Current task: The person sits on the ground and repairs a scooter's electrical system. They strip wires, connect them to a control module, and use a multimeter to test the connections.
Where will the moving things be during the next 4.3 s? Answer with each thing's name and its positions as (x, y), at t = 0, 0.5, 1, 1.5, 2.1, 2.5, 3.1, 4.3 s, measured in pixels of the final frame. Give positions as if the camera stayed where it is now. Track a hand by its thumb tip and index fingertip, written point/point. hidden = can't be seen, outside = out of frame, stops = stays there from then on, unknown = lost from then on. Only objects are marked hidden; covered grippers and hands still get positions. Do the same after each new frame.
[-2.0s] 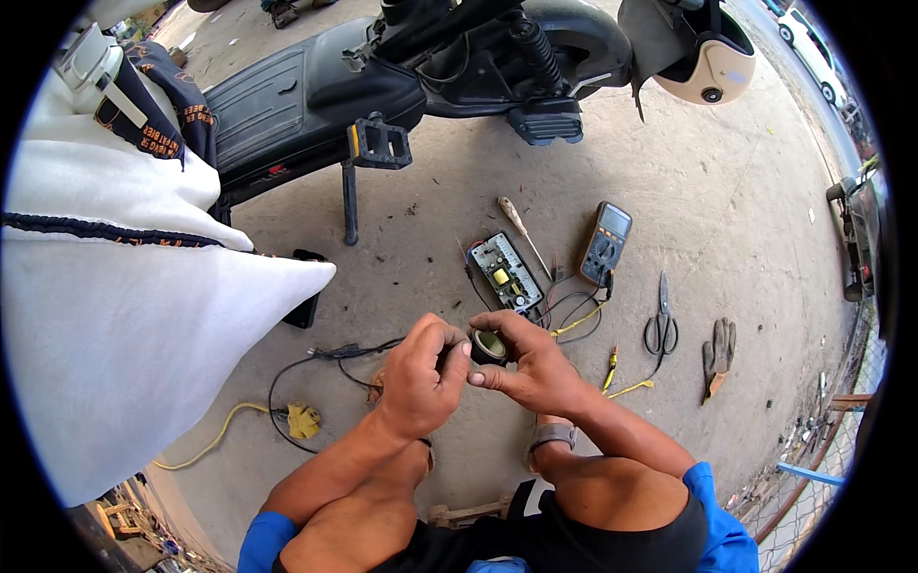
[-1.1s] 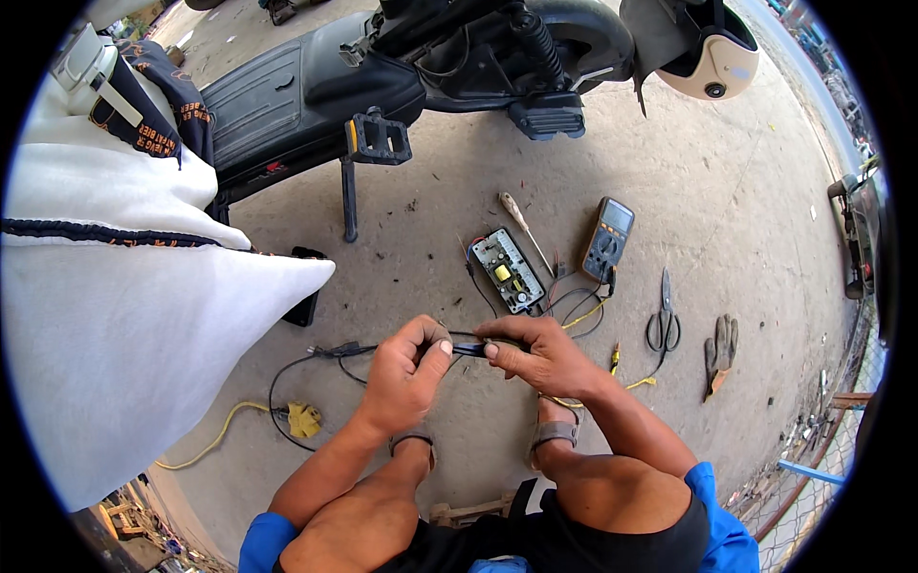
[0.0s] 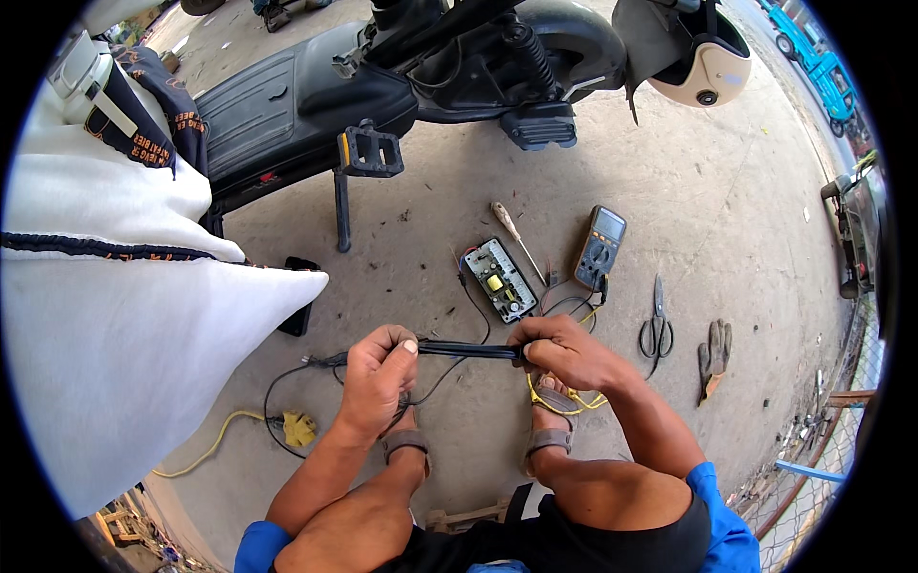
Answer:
black electrical tape roll: (534, 352) (537, 344) (544, 329) (508, 358) hidden hidden (610, 240) (609, 244)
strip of black tape: (466, 350) (466, 342) (494, 326) (481, 366) (488, 351) (483, 333) (474, 293) (483, 277)
left hand: (414, 343)/(415, 351) (409, 336)/(412, 344) (422, 325)/(434, 315) (481, 334)/(500, 332) (487, 358)/(483, 349) (486, 337)/(482, 333) (480, 276)/(477, 281) (471, 259)/(486, 275)
right hand: (526, 353)/(515, 355) (528, 341)/(519, 351) (534, 325)/(527, 337) (505, 362)/(506, 365) (496, 352)/(502, 364) (497, 323)/(497, 335) (601, 250)/(608, 238) (488, 279)/(488, 279)

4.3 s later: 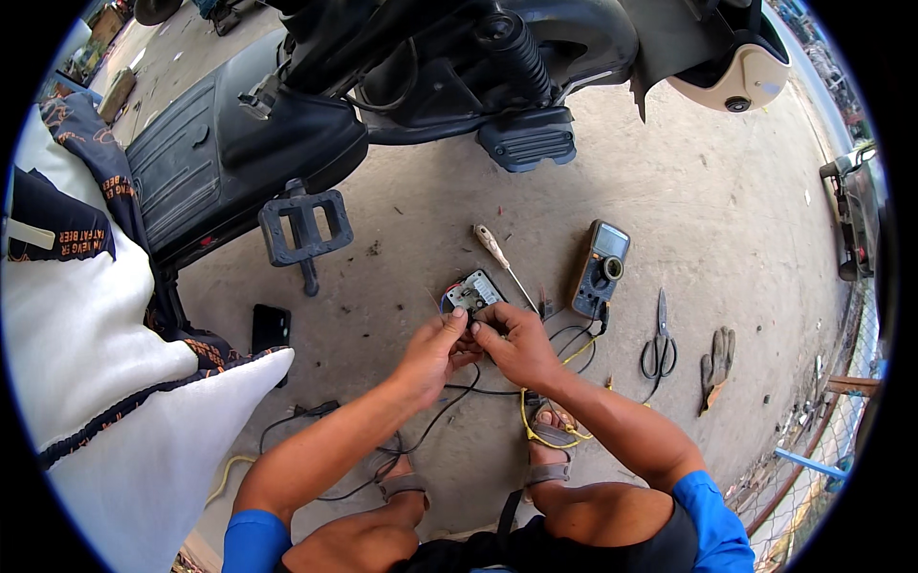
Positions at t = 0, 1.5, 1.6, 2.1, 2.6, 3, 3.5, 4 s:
strip of black tape: (469, 327) (444, 295) (444, 295) (445, 294) (442, 292) (436, 291) (435, 286) (437, 280)
open control module with circuit board: (478, 301) (478, 301) (478, 301) (478, 301) (490, 319) (484, 327) stops
black power cable: (456, 400) (456, 386) (456, 386) (457, 386) (451, 385) stops
left hand: (454, 308)/(472, 321) (438, 290)/(436, 304) (439, 291)/(437, 305) (439, 294)/(439, 304) (438, 292)/(440, 292) (439, 294)/(445, 290) (449, 290)/(445, 292) (440, 280)/(446, 291)
right hand: (475, 330)/(475, 326) (454, 298)/(456, 294) (454, 298)/(456, 294) (455, 299)/(456, 294) (454, 294)/(459, 291) (450, 283)/(459, 278) (450, 275)/(458, 269) (461, 295)/(460, 278)

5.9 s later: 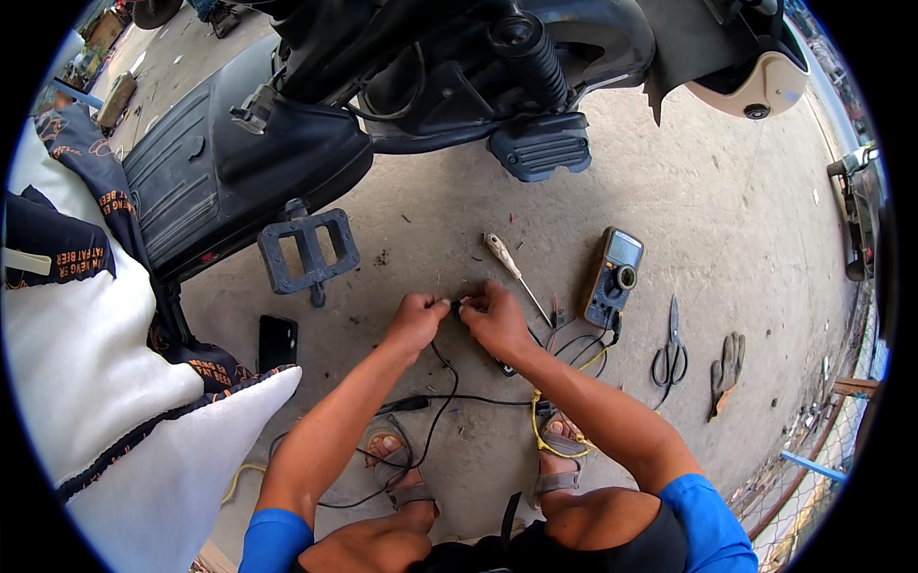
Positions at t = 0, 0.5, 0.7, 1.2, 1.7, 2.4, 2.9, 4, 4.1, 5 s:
strip of black tape: (455, 305) (447, 298) (436, 289) (435, 291) (441, 301) (452, 309) (439, 303) (441, 294) (442, 294) (424, 300)
left hand: (446, 303)/(448, 310) (448, 304)/(447, 310) (443, 293)/(444, 310) (441, 295)/(436, 315) (449, 302)/(441, 294) (445, 305)/(446, 316) (444, 311)/(448, 307) (442, 302)/(442, 315) (441, 302)/(441, 312) (432, 296)/(424, 294)
right hand: (464, 309)/(469, 297) (466, 290)/(463, 287) (465, 301)/(462, 302) (459, 307)/(458, 308) (460, 302)/(457, 304) (459, 316)/(460, 301) (454, 305)/(460, 295) (452, 301)/(447, 311) stops

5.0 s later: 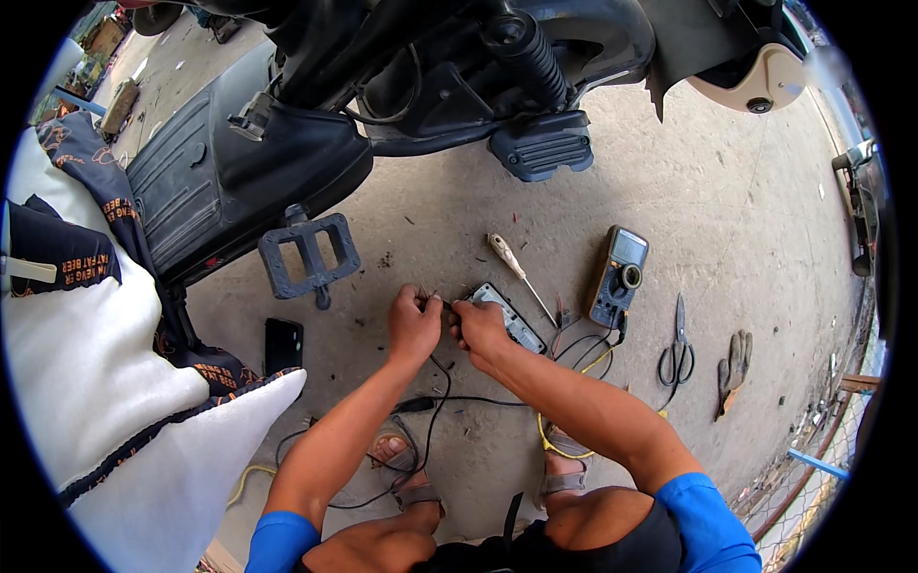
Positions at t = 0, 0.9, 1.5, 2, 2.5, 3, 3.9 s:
strip of black tape: (429, 301) (448, 314) (436, 310) (446, 298) (435, 306) (444, 311) (435, 310)
left hand: (437, 297)/(428, 296) (444, 303)/(445, 317) (443, 311)/(442, 308) (442, 300)/(442, 314) (441, 301)/(439, 300) (443, 308)/(443, 311) (441, 310)/(437, 310)

